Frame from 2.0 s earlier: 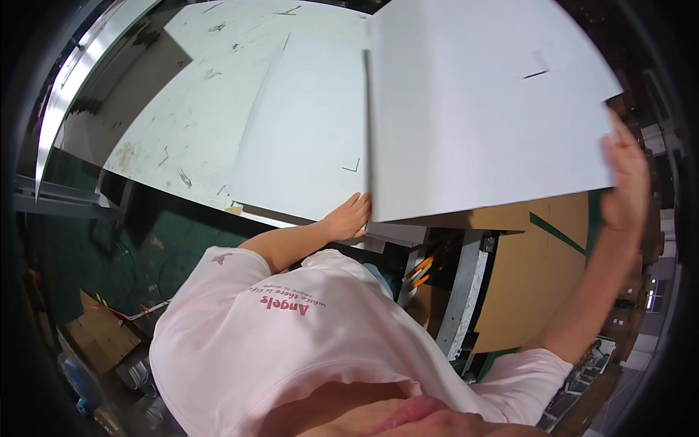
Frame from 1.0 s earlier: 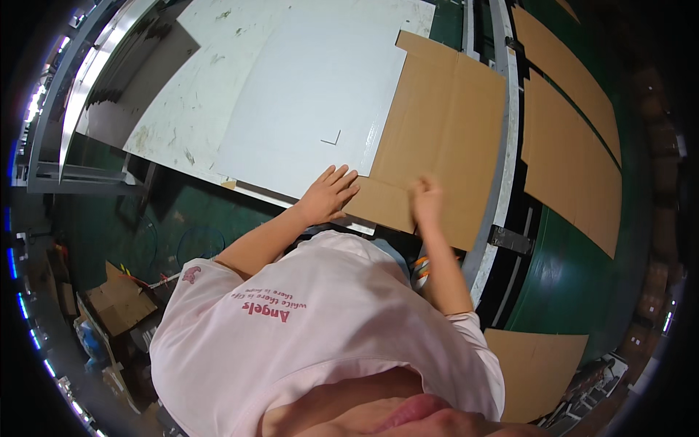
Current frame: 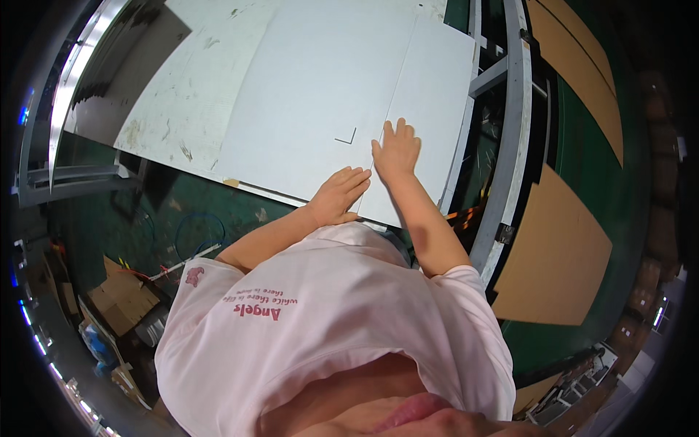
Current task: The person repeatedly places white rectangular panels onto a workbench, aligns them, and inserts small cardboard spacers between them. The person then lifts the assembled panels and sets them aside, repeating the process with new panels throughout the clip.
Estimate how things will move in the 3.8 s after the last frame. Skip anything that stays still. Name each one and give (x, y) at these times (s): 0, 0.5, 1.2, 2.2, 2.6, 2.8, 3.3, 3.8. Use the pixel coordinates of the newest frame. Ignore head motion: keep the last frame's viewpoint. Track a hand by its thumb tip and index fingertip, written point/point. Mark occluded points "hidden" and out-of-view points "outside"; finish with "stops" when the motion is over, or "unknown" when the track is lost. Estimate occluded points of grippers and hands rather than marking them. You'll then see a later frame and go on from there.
white and brown cardboard box blank: (349, 104) (354, 102) (352, 105) (373, 99) stops
white and brown cardboard box blank: (552, 257) (552, 257) (552, 257) (552, 257) (608, 189) (578, 156) (547, 110) (399, 106)
left hand: (360, 216)/(368, 181) (354, 219)/(365, 188) (355, 217)/(366, 192) (341, 215)/(356, 182) (334, 215)/(348, 182) (334, 219)/(348, 187) (344, 220)/(353, 186) (359, 210)/(365, 194)
right hand: (378, 140)/(398, 126) (465, 99)/(463, 111) (470, 94)/(461, 106) (510, 269)/(529, 258) (564, 190)/(575, 184) (589, 213)/(583, 212) (544, 156)/(541, 150) (364, 179)/(354, 174)

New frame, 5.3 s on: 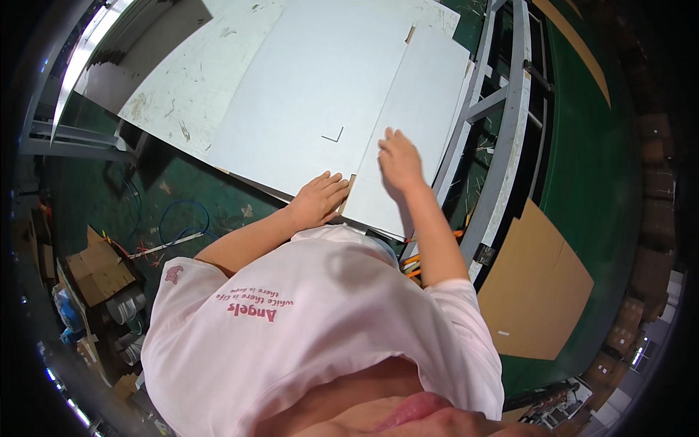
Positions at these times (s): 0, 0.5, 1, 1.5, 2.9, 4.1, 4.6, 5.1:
white and brown cardboard box blank: (344, 115) (330, 119) (367, 107) (275, 101) (275, 101) hidden hidden hidden
white and brown cardboard box blank: (535, 284) (535, 284) (535, 284) (587, 138) (281, 111) (345, 128) (332, 116) (352, 120)
left hand: (336, 213)/(346, 192) (341, 217)/(350, 191) (324, 218)/(338, 194) (302, 225)/(321, 201) (323, 229)/(327, 225) (340, 222)/(353, 200) (344, 225)/(357, 195) (257, 61)/(241, 69)
right hand: (387, 153)/(388, 146) (376, 158)/(380, 147) (512, 208)/(533, 201) (543, 141)/(542, 140) (302, 198)/(312, 184) (488, 190)/(502, 176) (370, 159)/(379, 153) (431, 125)/(457, 125)

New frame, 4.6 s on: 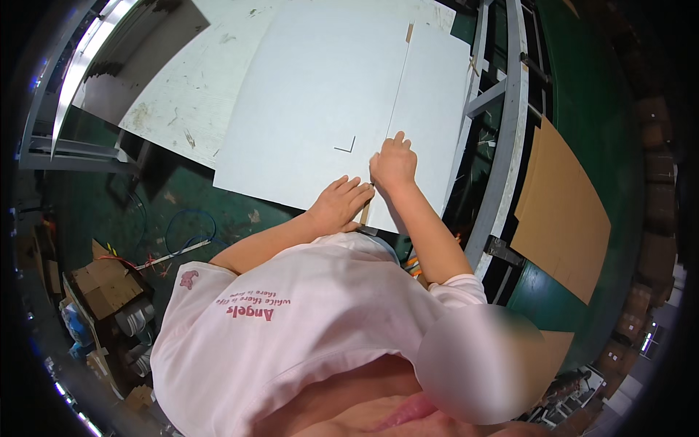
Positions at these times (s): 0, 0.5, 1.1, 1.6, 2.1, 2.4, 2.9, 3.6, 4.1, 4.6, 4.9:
white and brown cardboard box blank: (344, 115) (361, 121) (365, 130) (357, 141) (361, 123) (366, 113) (366, 113) (366, 113) hidden hidden hidden
white and brown cardboard box blank: (562, 213) (562, 213) (562, 213) (562, 213) (562, 213) (562, 213) (569, 231) (539, 153) (368, 122) (359, 122) (347, 120)
left hand: (358, 224)/(370, 193) (263, 62)/(246, 71) (262, 49)/(248, 71) (281, 61)/(264, 61) (346, 227)/(362, 198) (333, 225)/(354, 199) (325, 222)/(349, 196) (335, 223)/(355, 196) (324, 227)/(325, 222) (323, 225)/(331, 217) (344, 224)/(351, 212)
right hand: (382, 157)/(390, 150) (439, 121)/(464, 121) (436, 134)/(454, 137) (439, 130)/(455, 132) (439, 135)/(468, 137) (504, 238)/(524, 233) (559, 273)/(567, 270) (539, 206)/(540, 200) (303, 189)/(308, 182) (279, 208)/(278, 207) (401, 227)/(396, 216)

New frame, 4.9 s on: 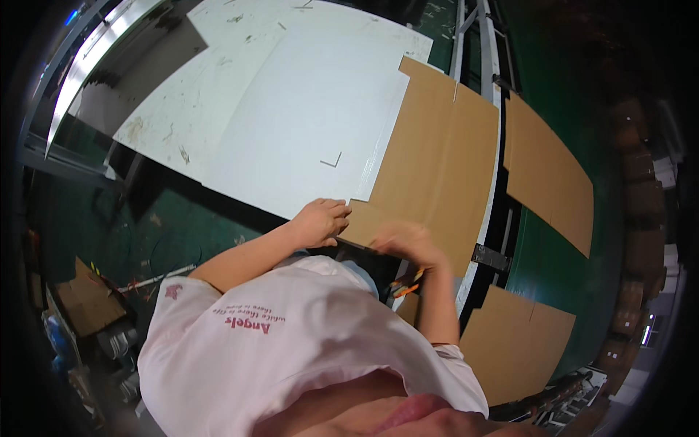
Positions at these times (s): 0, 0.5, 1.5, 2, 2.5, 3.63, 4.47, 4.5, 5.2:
white and brown cardboard box blank: (344, 137) (330, 134) (352, 145) (353, 152) (344, 158) (366, 136) stops
white and brown cardboard box blank: hidden hidden hidden hidden (536, 348) (536, 348) (497, 231) (500, 226) (375, 137)
left hand: (339, 234)/(345, 222) (337, 234)/(342, 225) (278, 73)/(260, 83) (271, 71)/(252, 88) (320, 147)/(321, 123) (314, 231)/(335, 213) (317, 235)/(338, 215) (318, 235)/(339, 215) (338, 241)/(341, 227)
right hand: (393, 233)/(388, 225) (436, 177)/(448, 163) (439, 141)/(440, 143) (427, 148)/(442, 149) (431, 141)/(446, 147) (458, 391)/(470, 392) (492, 288)/(488, 285) (497, 281)/(494, 277) (360, 215)/(357, 208)

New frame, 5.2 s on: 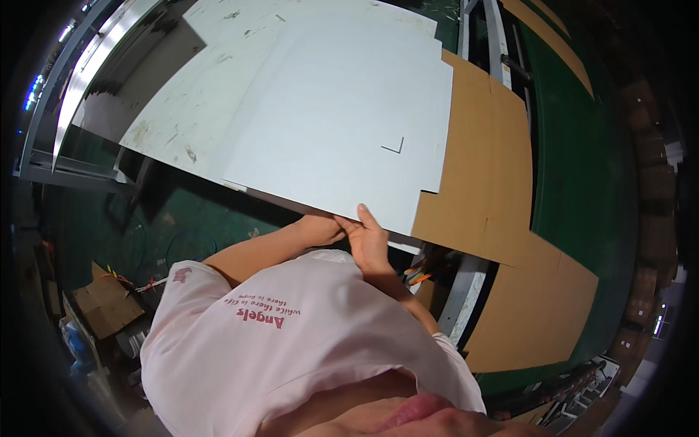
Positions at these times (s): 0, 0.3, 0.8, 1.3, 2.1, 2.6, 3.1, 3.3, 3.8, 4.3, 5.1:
white and brown cardboard box blank: (371, 126) (346, 125) (355, 123) (338, 122) (352, 136) (348, 157) (346, 162) (338, 153) (332, 119) stops
white and brown cardboard box blank: hidden hidden hidden hidden hidden (542, 281) (542, 281) (542, 281) (542, 281) (608, 248) (585, 190)
left hand: (346, 232)/(348, 217) (292, 238)/(295, 230) (348, 222)/(358, 211) (349, 225)/(357, 211) (261, 80)/(248, 85) (255, 76)/(243, 99) (293, 118)/(283, 101) (344, 232)/(358, 196) (334, 232)/(354, 210) (323, 229)/(343, 207) (340, 237)/(349, 212)
right hand: (364, 206)/(361, 198) (317, 206)/(304, 209) (443, 205)/(447, 201) (420, 165)/(436, 151) (437, 132)/(461, 131) (432, 138)/(447, 137) (435, 135)/(449, 135) (434, 135)/(452, 136) (496, 279)/(509, 279) (539, 265)/(552, 260) (563, 230)/(562, 221)

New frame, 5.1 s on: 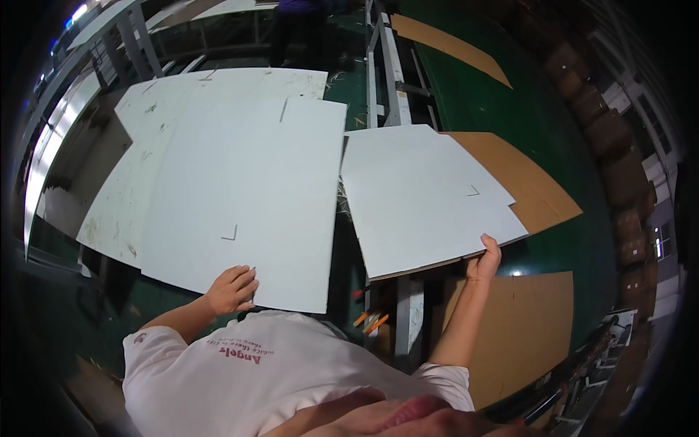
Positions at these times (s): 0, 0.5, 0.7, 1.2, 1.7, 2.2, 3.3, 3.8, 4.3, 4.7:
white and brown cardboard box blank: (442, 197) (181, 232) (133, 250) (201, 223) (235, 214) (219, 226) (250, 210) (264, 216) (240, 207) (249, 211)
left hand: (254, 307)/(256, 283) (266, 302)/(268, 279) (267, 302)/(269, 277) (258, 306)/(264, 297) (231, 305)/(239, 295) (260, 310)/(263, 288) (176, 168)/(164, 171) (169, 158)/(163, 176) (200, 188)/(191, 177) (252, 314)/(258, 286)
right hand: (487, 237)/(486, 227) (456, 291)/(468, 274) (419, 311)/(433, 293) (227, 287)/(220, 288) (215, 307)/(210, 309) (410, 247)/(422, 232) (323, 199)/(346, 187) (322, 198)/(337, 189) (324, 193)/(342, 184) (328, 213)/(352, 198)

